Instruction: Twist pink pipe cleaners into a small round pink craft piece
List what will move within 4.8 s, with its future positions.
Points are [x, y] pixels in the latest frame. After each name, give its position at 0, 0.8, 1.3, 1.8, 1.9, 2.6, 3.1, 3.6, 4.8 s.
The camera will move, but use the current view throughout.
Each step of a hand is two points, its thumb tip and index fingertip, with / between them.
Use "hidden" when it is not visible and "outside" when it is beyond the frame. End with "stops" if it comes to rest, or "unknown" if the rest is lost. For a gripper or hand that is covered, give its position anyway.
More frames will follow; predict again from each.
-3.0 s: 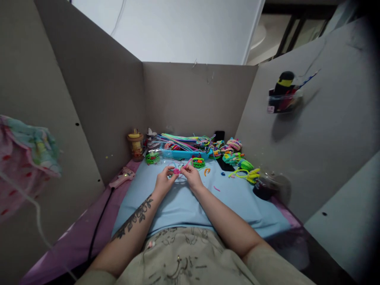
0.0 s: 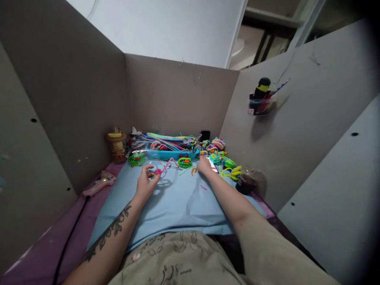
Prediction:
pink pipe cleaner craft piece with pale blue wheel frame: [158, 172] [158, 169] [162, 172] [162, 172] [163, 172] [163, 173] [162, 172] [161, 172] [166, 177]
left hand: [160, 175]/[154, 168] [160, 173]/[153, 167] [164, 175]/[157, 168] [165, 174]/[157, 167] [164, 174]/[156, 167] [165, 176]/[158, 168] [164, 176]/[157, 166] [163, 175]/[157, 168] [169, 183]/[167, 175]
right hand: [199, 165]/[200, 160] [172, 171]/[171, 171] [165, 172]/[166, 173] [165, 172]/[167, 174] [166, 171]/[167, 173] [167, 170]/[166, 174] [166, 169]/[164, 173] [178, 164]/[181, 158] [178, 165]/[177, 162]

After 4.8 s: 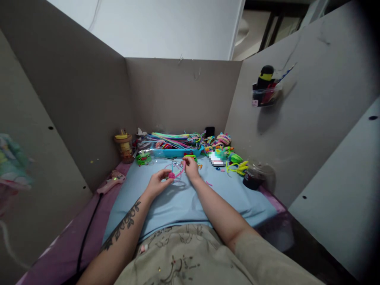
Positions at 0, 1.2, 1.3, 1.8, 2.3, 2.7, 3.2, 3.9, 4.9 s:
pink pipe cleaner craft piece with pale blue wheel frame: [172, 174] [167, 173] [167, 174] [151, 164] [158, 167] [161, 167] [161, 168] [166, 169] [167, 172]
left hand: [174, 180]/[172, 172] [166, 173]/[167, 171] [167, 174]/[167, 171] [155, 166]/[151, 164] [162, 168]/[158, 166] [164, 169]/[161, 167] [165, 170]/[162, 169] [166, 170]/[164, 167] [166, 173]/[167, 173]
right hand: [183, 162]/[182, 159] [170, 173]/[174, 169] [169, 175]/[173, 169] [165, 186]/[161, 181] [170, 173]/[167, 172] [169, 172]/[166, 166] [171, 173]/[163, 169] [171, 170]/[170, 167] [171, 172]/[170, 173]

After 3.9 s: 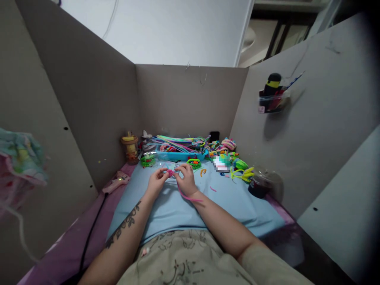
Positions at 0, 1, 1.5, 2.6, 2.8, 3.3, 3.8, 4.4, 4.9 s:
left hand: [170, 173]/[168, 170] [170, 176]/[171, 175] [166, 172]/[162, 170] [169, 176]/[169, 173] [169, 178]/[171, 175] [165, 174]/[165, 170] [172, 176]/[170, 177] [171, 177]/[168, 175] [171, 176]/[168, 174]

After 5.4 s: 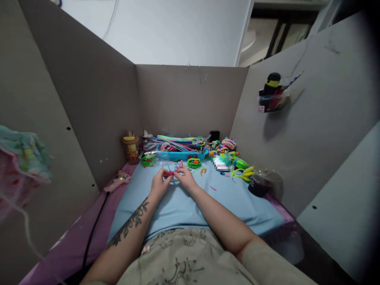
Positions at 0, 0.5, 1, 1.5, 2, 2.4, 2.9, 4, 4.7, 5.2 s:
pink pipe cleaner craft piece with pale blue wheel frame: [171, 173] [172, 174] [167, 171] [170, 173] [172, 174] [172, 174] [160, 166] [170, 172] stops
left hand: [172, 176]/[170, 175] [174, 177]/[171, 176] [167, 174]/[166, 173] [171, 176]/[170, 175] [172, 176]/[173, 176] [172, 176]/[172, 176] [162, 170]/[159, 170] [172, 175]/[168, 174] stops
right hand: [175, 172]/[175, 174] [188, 167]/[186, 164] [186, 165]/[184, 163] [180, 169]/[179, 168] [178, 174]/[180, 169] [175, 176]/[178, 168] [171, 185]/[169, 177] [175, 172]/[177, 174] stops

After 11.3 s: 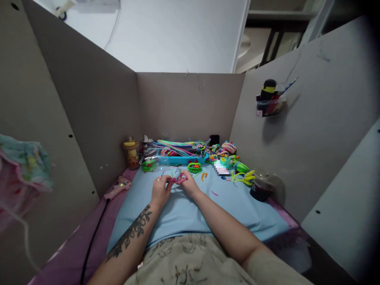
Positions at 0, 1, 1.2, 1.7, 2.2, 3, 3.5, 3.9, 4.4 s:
pink pipe cleaner craft piece with pale blue wheel frame: [172, 180] [158, 171] [152, 170] [168, 177] [170, 177] [171, 179] [172, 180] [166, 175] [165, 175]
left hand: [172, 182]/[172, 180] [161, 173]/[155, 172] [156, 172]/[150, 171] [171, 179]/[167, 176] [172, 180]/[168, 178] [173, 182]/[170, 179] [173, 183]/[171, 180] [169, 178]/[165, 175] [168, 176]/[164, 175]

